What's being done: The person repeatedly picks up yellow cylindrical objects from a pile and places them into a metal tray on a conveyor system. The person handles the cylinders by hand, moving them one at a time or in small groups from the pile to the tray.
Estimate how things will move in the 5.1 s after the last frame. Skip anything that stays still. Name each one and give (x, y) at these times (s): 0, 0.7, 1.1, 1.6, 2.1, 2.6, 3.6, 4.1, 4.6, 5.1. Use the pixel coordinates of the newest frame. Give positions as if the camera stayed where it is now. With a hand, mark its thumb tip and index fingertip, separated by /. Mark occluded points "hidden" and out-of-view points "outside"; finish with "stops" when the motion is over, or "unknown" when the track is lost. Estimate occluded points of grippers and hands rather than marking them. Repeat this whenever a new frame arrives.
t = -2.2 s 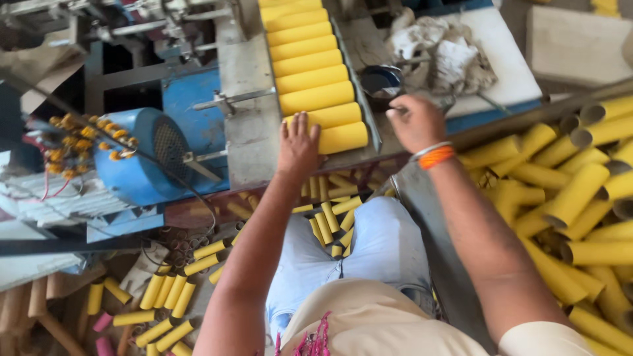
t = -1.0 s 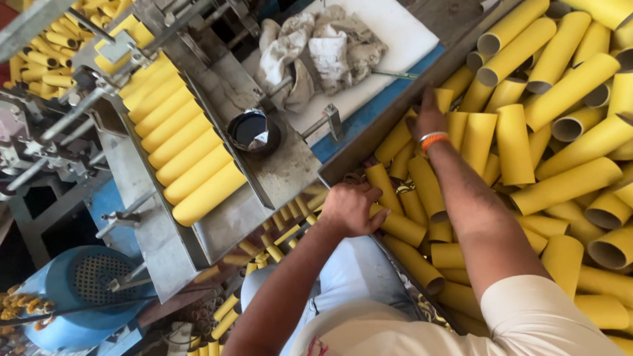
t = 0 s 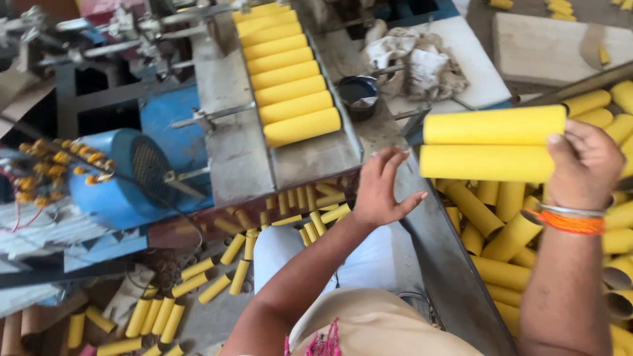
pair of yellow cardboard tubes: (492, 144) (314, 146) (285, 65) stops
pair of yellow cardboard tubes: hidden hidden hidden hidden hidden (453, 223) (308, 139) (287, 88) stops
left hand: (422, 194)/(406, 154) (310, 181)/(294, 145) (401, 208)/(403, 175) (454, 241)/(450, 218) (455, 240)/(451, 217) (452, 239)/(449, 218) (296, 172)/(290, 140) (364, 184)/(369, 153) (450, 223)/(448, 203) (449, 221)/(446, 204)
right hand: (544, 142)/(554, 132) (418, 142)/(424, 132) (490, 231)/(503, 217) (467, 238)/(480, 217) (524, 237)/(539, 229) (479, 232)/(495, 228) (333, 119)/(331, 112) (483, 197)/(491, 189) (465, 205)/(470, 190) (483, 224)/(506, 221)

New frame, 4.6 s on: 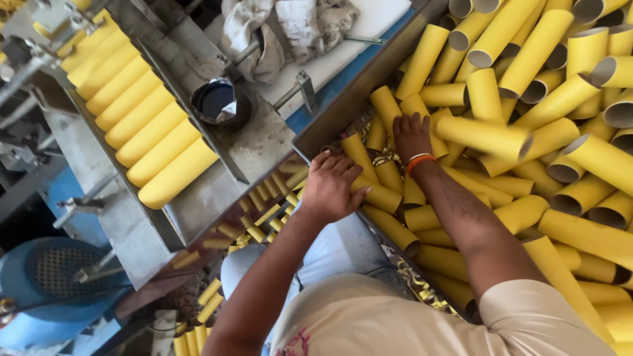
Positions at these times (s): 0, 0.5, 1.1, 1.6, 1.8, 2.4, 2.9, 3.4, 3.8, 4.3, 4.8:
pair of yellow cardboard tubes: hidden (418, 123) (421, 83) (388, 84) (300, 134) (193, 176) (151, 156) stops
pair of yellow cardboard tubes: hidden hidden hidden hidden hidden hidden hidden hidden hidden (425, 144) (269, 135)
left hand: (368, 191)/(359, 169) (365, 190)/(357, 173) (363, 188)/(354, 176) (350, 188)/(338, 155) (313, 200)/(275, 159) (210, 207)/(177, 184) (332, 196)/(320, 168) (362, 181)/(357, 170) (366, 180)/(361, 170) (361, 181)/(359, 173) (317, 186)/(279, 140)
right hand: (401, 135)/(399, 117) (425, 145)/(445, 131) (448, 92)/(462, 77) (415, 70)/(405, 64) (347, 99)/(333, 64) (231, 140)/(226, 125) (411, 153)/(411, 124) (441, 127)/(436, 120) (492, 107)/(529, 97) (443, 121)/(438, 110) (328, 84)/(323, 66)

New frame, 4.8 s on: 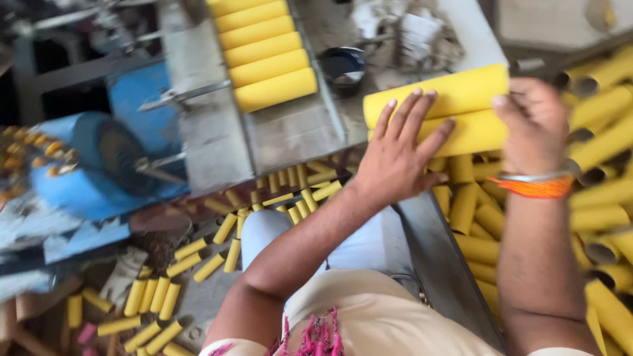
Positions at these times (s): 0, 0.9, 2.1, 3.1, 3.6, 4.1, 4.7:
pair of yellow cardboard tubes: (440, 114) (285, 97) stops
pair of yellow cardboard tubes: hidden hidden (491, 179) (292, 126) (293, 107) stops
left hand: (432, 178)/(437, 123) (377, 164)/(376, 132) (458, 189)/(449, 175) (300, 157)/(285, 118) (376, 171)/(374, 137) (440, 186)/(444, 175) (428, 175)/(425, 148)
right hand: (490, 103)/(495, 87) (471, 176)/(484, 157) (511, 179)/(529, 165) (331, 102)/(326, 91) (470, 175)/(476, 161) (398, 173)/(404, 162) (550, 160)/(544, 146)

